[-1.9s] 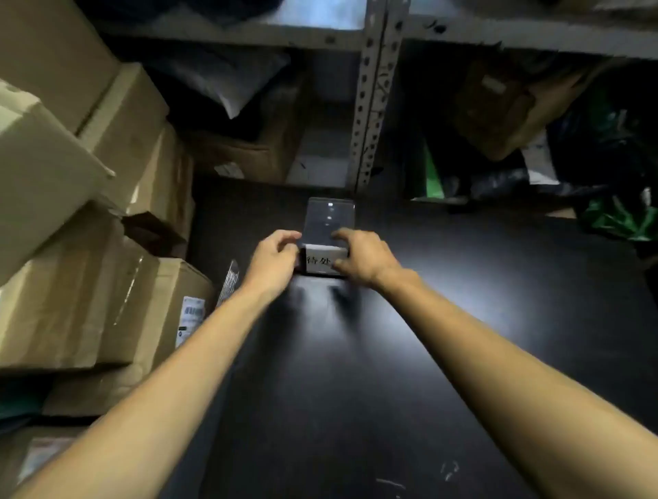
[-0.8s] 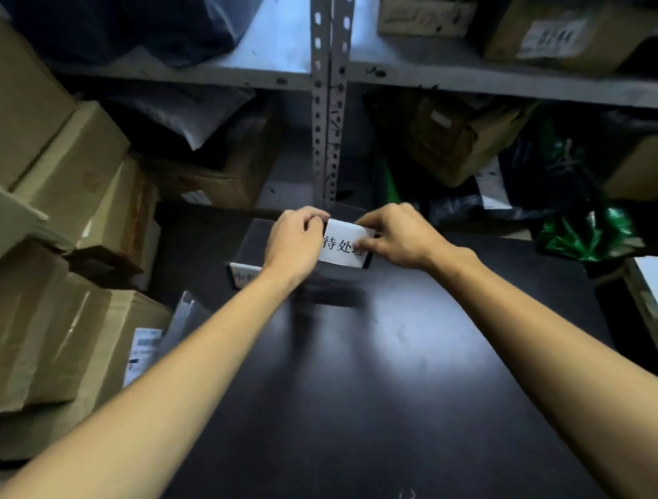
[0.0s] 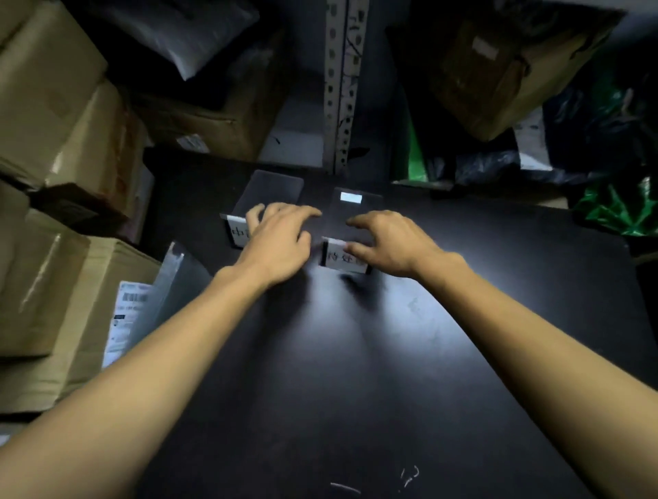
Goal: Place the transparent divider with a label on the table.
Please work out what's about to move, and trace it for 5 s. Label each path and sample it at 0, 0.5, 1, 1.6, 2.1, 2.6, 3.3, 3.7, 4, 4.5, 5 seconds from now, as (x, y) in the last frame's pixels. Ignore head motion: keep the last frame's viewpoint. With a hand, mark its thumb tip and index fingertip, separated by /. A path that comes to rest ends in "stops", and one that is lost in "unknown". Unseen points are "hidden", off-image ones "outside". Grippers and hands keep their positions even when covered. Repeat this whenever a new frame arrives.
clear sign holder labeled 处理中: (245, 220) (243, 225) (251, 186) (551, 186) outside outside (448, 244) (422, 262) (417, 259) (412, 256) (418, 259)
left hand: (304, 229)/(320, 209) (213, 206)/(244, 201) (228, 177)/(234, 149) (473, 203)/(506, 170) outside (638, 173)/outside (429, 230)/(434, 227) (400, 253)/(405, 254) (371, 260)/(385, 237) (359, 251)/(369, 224) (284, 224)/(294, 216)
right hand: (346, 245)/(346, 219) (258, 230)/(258, 224) (271, 170)/(266, 169) (543, 226)/(553, 218) outside outside (457, 247)/(437, 227) (430, 262)/(408, 249) (427, 260)/(406, 247) (424, 261)/(406, 237) (352, 214)/(349, 194)

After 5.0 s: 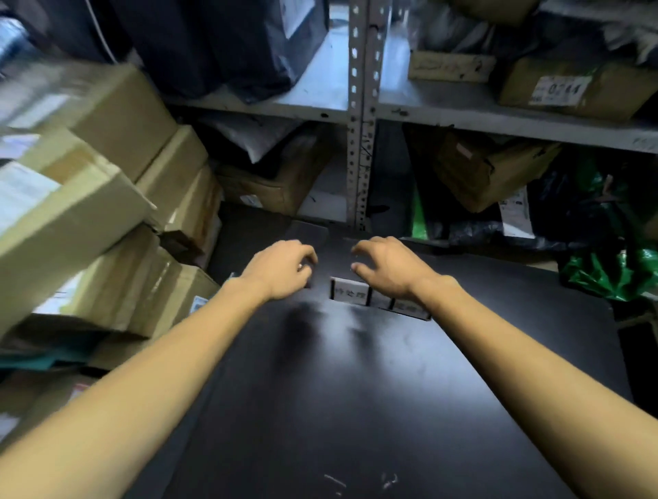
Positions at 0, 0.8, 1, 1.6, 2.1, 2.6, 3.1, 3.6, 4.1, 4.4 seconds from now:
clear sign holder labeled 已完成: (286, 263) (292, 264) (293, 257) (408, 247) (657, 407) (637, 335) (482, 318) (483, 315) (490, 320) (490, 320)
left hand: (306, 266)/(315, 261) (266, 262)/(275, 250) (270, 257)/(276, 237) (384, 264)/(388, 255) outside outside (466, 320)/(476, 297) (465, 321)/(479, 295) (476, 295)/(487, 290) (393, 295)/(420, 303)
right hand: (353, 263)/(354, 248) (300, 266)/(303, 269) (303, 256)/(304, 260) (426, 280)/(428, 281) outside outside/(655, 327) (502, 327)/(488, 305) (497, 329)/(488, 305) (519, 298)/(501, 294) (472, 268)/(454, 276)

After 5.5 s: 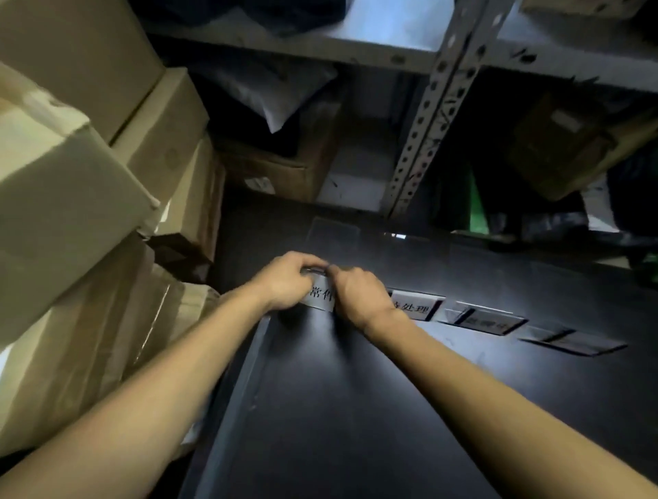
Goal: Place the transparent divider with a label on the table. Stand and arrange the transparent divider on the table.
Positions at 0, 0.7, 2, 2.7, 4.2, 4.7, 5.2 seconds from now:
clear sign holder labeled 异常件: (322, 285) (423, 268) outside outside hidden hidden outside
long transparent divider: hidden hidden hidden hidden outside (188, 498) outside
left hand: (305, 281)/(325, 267) (404, 257)/(413, 230) outside outside outside outside/(167, 481) outside
right hand: (343, 286)/(330, 268) (481, 288)/(454, 262) outside outside outside (199, 438)/(218, 389) (153, 470)/(212, 366)

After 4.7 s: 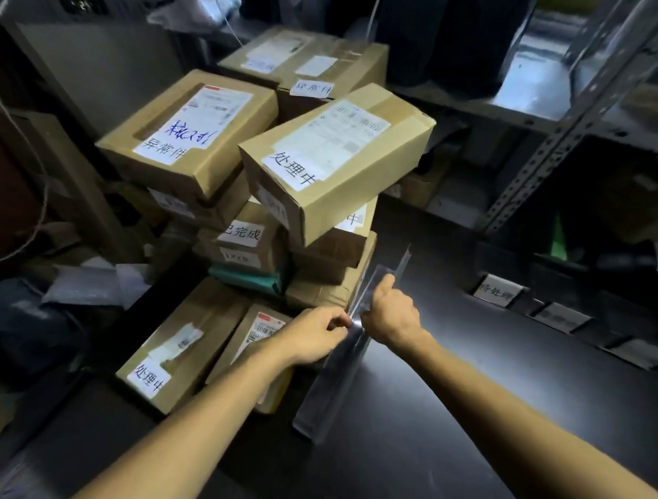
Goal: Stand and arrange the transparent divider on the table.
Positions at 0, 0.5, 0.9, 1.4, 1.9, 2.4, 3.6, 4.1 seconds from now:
long transparent divider: (355, 345) (355, 331) (424, 339) (631, 385) (576, 322) (555, 304) (543, 326) (562, 339)
left hand: (347, 327)/(355, 323) (340, 323)/(347, 323) (423, 328)/(434, 304) (603, 403)/(620, 362) (556, 332)/(555, 305) (548, 320)/(553, 301) (538, 324)/(536, 307) (552, 290)/(572, 291)
right hand: (366, 313)/(381, 289) (379, 293)/(409, 256) (504, 275)/(494, 255) outside (627, 301)/(628, 272) (595, 286)/(597, 266) (566, 291)/(571, 291) (617, 283)/(593, 285)

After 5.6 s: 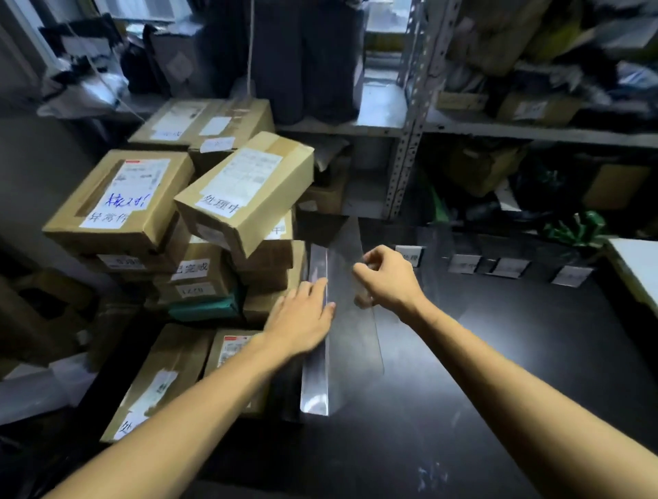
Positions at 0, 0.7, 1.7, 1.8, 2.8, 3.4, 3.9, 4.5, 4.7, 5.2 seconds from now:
long transparent divider: (339, 321) (452, 359) (440, 362) stops
long transparent divider: hidden (332, 332) (332, 332) (332, 332) (312, 337) (306, 337) (410, 292) (540, 297) (530, 280) (512, 276)
left hand: (333, 298)/(324, 276) (468, 355)/(457, 336) (432, 373)/(438, 348) (437, 379)/(434, 349) (291, 324)/(303, 324) (295, 313)/(307, 306) (394, 294)/(382, 251) (517, 294)/(513, 286) (520, 276)/(517, 267) (501, 273)/(503, 265)
right hand: (357, 266)/(361, 265) (491, 331)/(489, 318) (467, 345)/(470, 335) (468, 348)/(472, 338) (304, 310)/(328, 296) (309, 296)/(325, 291) (434, 252)/(428, 227) (578, 260)/(574, 235) (566, 251)/(564, 227) (534, 252)/(533, 233)

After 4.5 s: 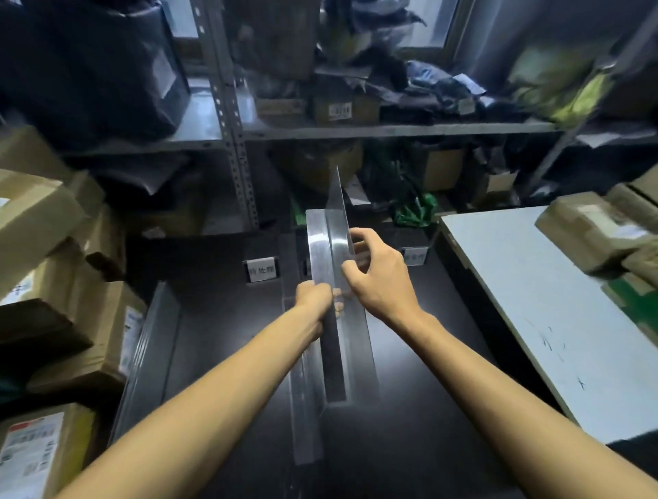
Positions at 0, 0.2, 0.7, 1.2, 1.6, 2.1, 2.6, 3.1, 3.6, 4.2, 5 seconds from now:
long transparent divider: (340, 298) (352, 277) (355, 271) (362, 268) (350, 272) (350, 266) (346, 285) stops
long transparent divider: (149, 360) (149, 360) (149, 360) (149, 360) (149, 360) (149, 360) (149, 360) (149, 360) (164, 389) (179, 359) (370, 341)
left hand: (325, 298)/(330, 288) (344, 274)/(347, 264) (347, 270)/(351, 261) (358, 266)/(358, 259) (351, 282)/(361, 275) (355, 284)/(352, 262) (319, 267)/(331, 269) (141, 406)/(168, 386) (99, 436)/(113, 407) (95, 390)/(107, 365) (350, 365)/(341, 332)
right hand: (346, 261)/(341, 236) (364, 246)/(361, 223) (363, 246)/(362, 227) (367, 245)/(365, 228) (356, 248)/(355, 233) (359, 245)/(356, 238) (321, 247)/(316, 247) (180, 361)/(175, 361) (117, 374)/(139, 352) (116, 309)/(129, 288) (385, 286)/(383, 273)

